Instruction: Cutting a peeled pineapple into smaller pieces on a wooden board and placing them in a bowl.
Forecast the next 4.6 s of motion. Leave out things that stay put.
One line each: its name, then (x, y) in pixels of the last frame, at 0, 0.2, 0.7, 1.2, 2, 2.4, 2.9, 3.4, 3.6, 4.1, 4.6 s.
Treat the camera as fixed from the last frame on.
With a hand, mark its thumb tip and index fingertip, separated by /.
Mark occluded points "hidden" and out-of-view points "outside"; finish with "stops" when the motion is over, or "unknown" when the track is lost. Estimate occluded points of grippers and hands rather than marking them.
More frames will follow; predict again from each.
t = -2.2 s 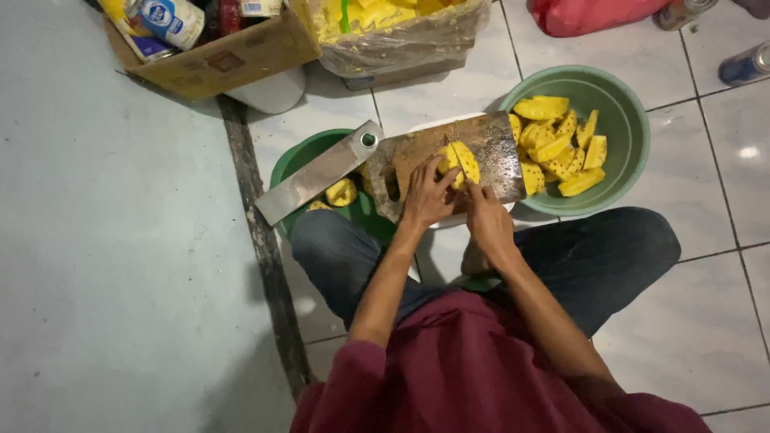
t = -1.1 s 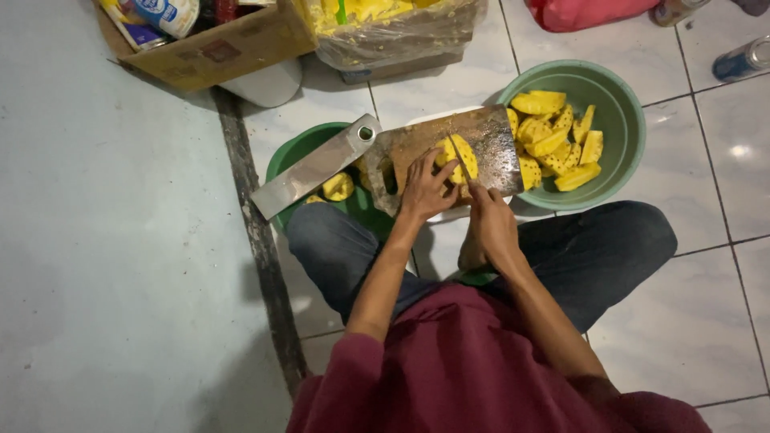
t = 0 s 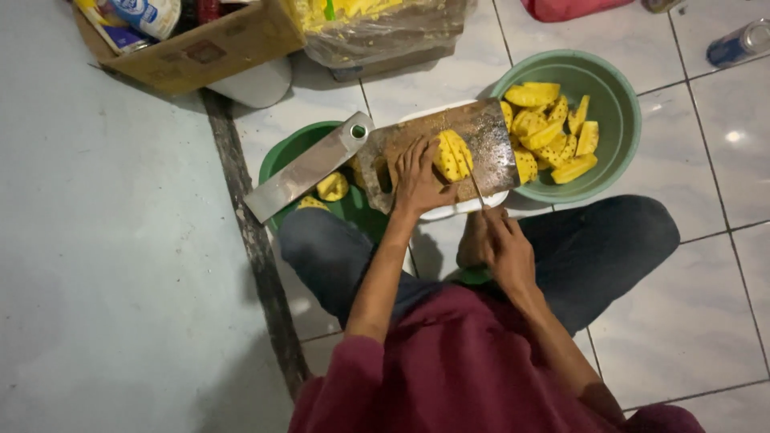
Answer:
red-handled knife: (478, 192) (469, 185) (455, 169) (473, 213) (475, 199) (478, 181) (461, 179) (454, 177) (460, 194) (472, 199) (453, 171)
left hand: (454, 185)/(438, 140) (453, 184)/(438, 144) (447, 187)/(436, 146) (444, 184)/(445, 154) (453, 179)/(445, 146) (454, 181)/(445, 148) (445, 168)/(436, 144) (446, 175)/(435, 151) stops
right hand: (486, 238)/(483, 213) (480, 231)/(476, 201) (460, 204)/(456, 179) (488, 265)/(484, 238) (482, 238)/(486, 215) (483, 221)/(488, 197) (470, 218)/(471, 193) (458, 212)/(454, 187) (471, 229)/(463, 204) (483, 246)/(479, 221) (466, 209)/(458, 190)

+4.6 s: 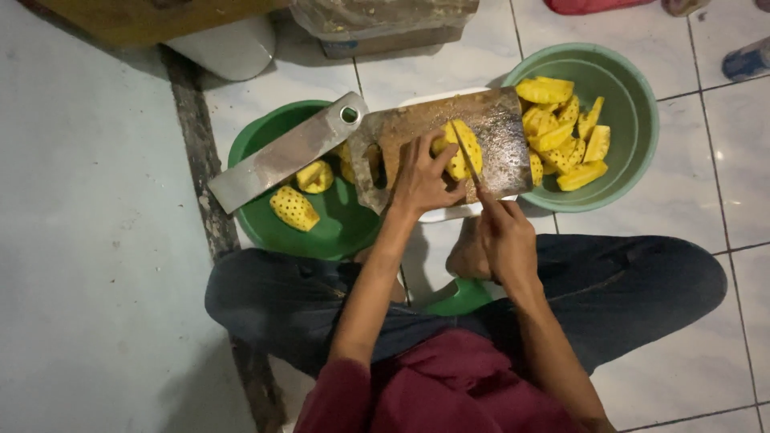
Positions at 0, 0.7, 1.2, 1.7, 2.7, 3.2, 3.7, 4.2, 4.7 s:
red-handled knife: (473, 172) (475, 194) (480, 212) (481, 190) (492, 221) (477, 188) (477, 206) (490, 217) (485, 202)
right hand: (483, 216)/(477, 194) (481, 234)/(477, 208) (489, 252)/(483, 225) (489, 231)/(485, 206) (505, 274)/(501, 243) (486, 229)/(481, 202) (485, 248)/(479, 222) (499, 264)/(496, 239) (495, 252)/(491, 223)

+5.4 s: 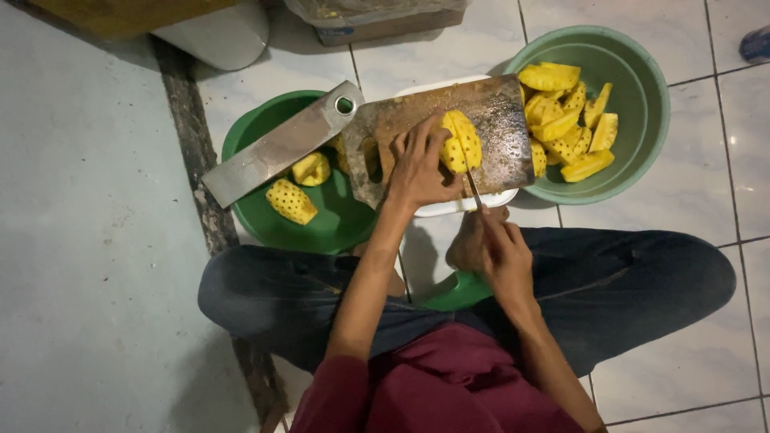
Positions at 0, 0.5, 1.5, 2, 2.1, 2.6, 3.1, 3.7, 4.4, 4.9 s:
red-handled knife: (475, 195) (474, 191) (494, 233) (485, 205) (485, 208) (485, 211) (494, 205) (490, 181) (477, 172) (474, 166)
left hand: (457, 175)/(450, 136) (461, 177)/(450, 135) (470, 172)/(453, 133) (467, 174)/(455, 139) (470, 174)/(455, 138) (467, 177)/(457, 140) (467, 178)/(465, 142) (470, 174)/(467, 140) (461, 168)/(460, 135) (462, 168)/(458, 138)
right hand: (485, 245)/(481, 214) (480, 230)/(475, 201) (504, 287)/(502, 257) (492, 255)/(493, 227) (492, 257)/(492, 229) (494, 259)/(492, 233) (503, 255)/(505, 238) (497, 226)/(497, 201) (487, 222)/(487, 197) (485, 213)/(481, 188)

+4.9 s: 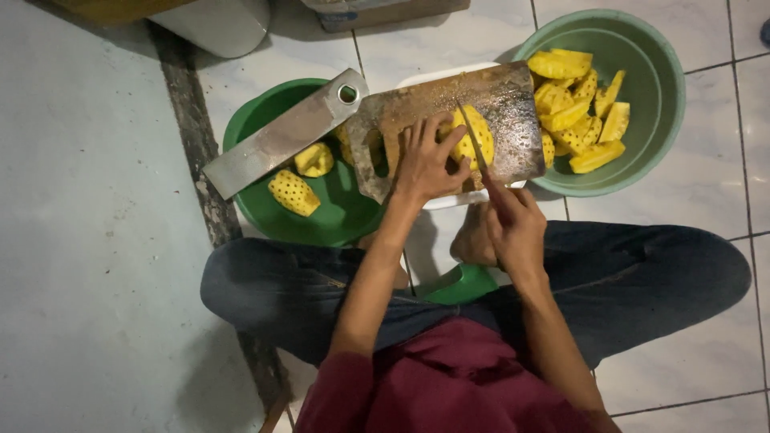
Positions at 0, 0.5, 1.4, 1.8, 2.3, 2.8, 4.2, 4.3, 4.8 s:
red-handled knife: (480, 161) (482, 178) (484, 187) (496, 218) (502, 206) (493, 200) (492, 203) (490, 204) (510, 241)
right hand: (491, 209)/(487, 183) (482, 219)/(481, 187) (487, 221)/(485, 194) (501, 261)/(498, 235) (508, 261)/(511, 234) (501, 251)/(501, 225) (500, 253)/(499, 223) (497, 252)/(495, 220) (519, 292)/(521, 259)

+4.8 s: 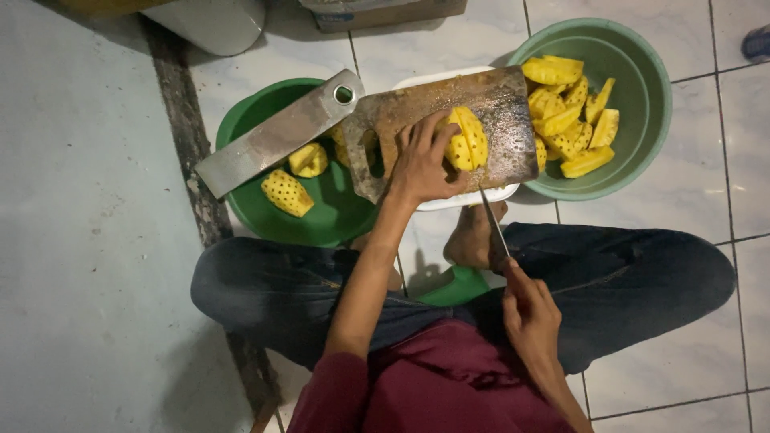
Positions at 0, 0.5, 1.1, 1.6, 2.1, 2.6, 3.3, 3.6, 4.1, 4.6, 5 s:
red-handled knife: (503, 243) (484, 206) (490, 224) (492, 206) (485, 212) (491, 226) (500, 197) (480, 179) (467, 164) (482, 214) (488, 194)
right hand: (511, 294)/(514, 261) (493, 256)/(491, 228) (497, 274)/(492, 247) (500, 256)/(502, 237) (493, 258)/(492, 237) (501, 280)/(500, 252) (506, 250)/(510, 223) (489, 234)/(489, 206) (471, 198)/(465, 171) (491, 259)/(487, 232) (496, 249)/(497, 222)

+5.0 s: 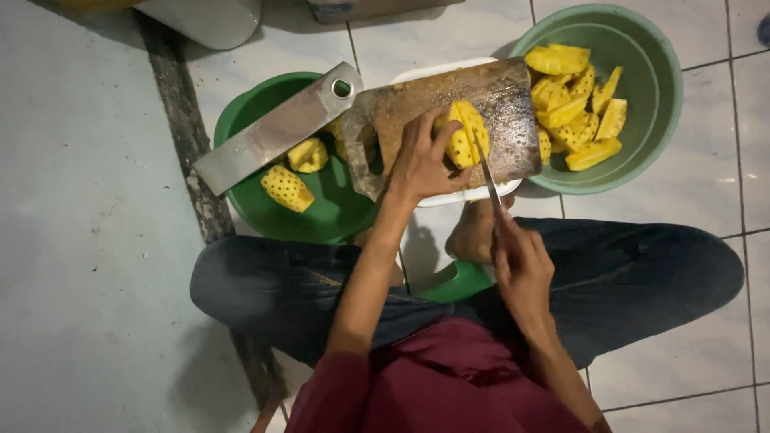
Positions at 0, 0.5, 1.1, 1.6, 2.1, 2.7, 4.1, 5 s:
red-handled knife: (492, 190) (475, 163) (491, 218) (494, 213) (494, 177) (475, 168) (500, 200) (472, 162)
peeled pineapple chunk: (466, 133) (466, 134) (464, 135) (466, 136) (469, 135) (468, 134) (447, 136) (446, 133)
left hand: (470, 167)/(461, 124) (466, 168)/(461, 127) (468, 170)/(468, 129) (469, 171)/(467, 130) (469, 171)/(457, 117) (466, 170)/(462, 123) (456, 165)/(456, 107) (455, 149)/(451, 120)
right hand: (500, 246)/(501, 218) (481, 204)/(477, 181) (505, 277)/(503, 248) (509, 266)/(506, 245) (496, 234)/(499, 202) (482, 208)/(478, 182) (509, 251)/(508, 224) (473, 204)/(473, 169)

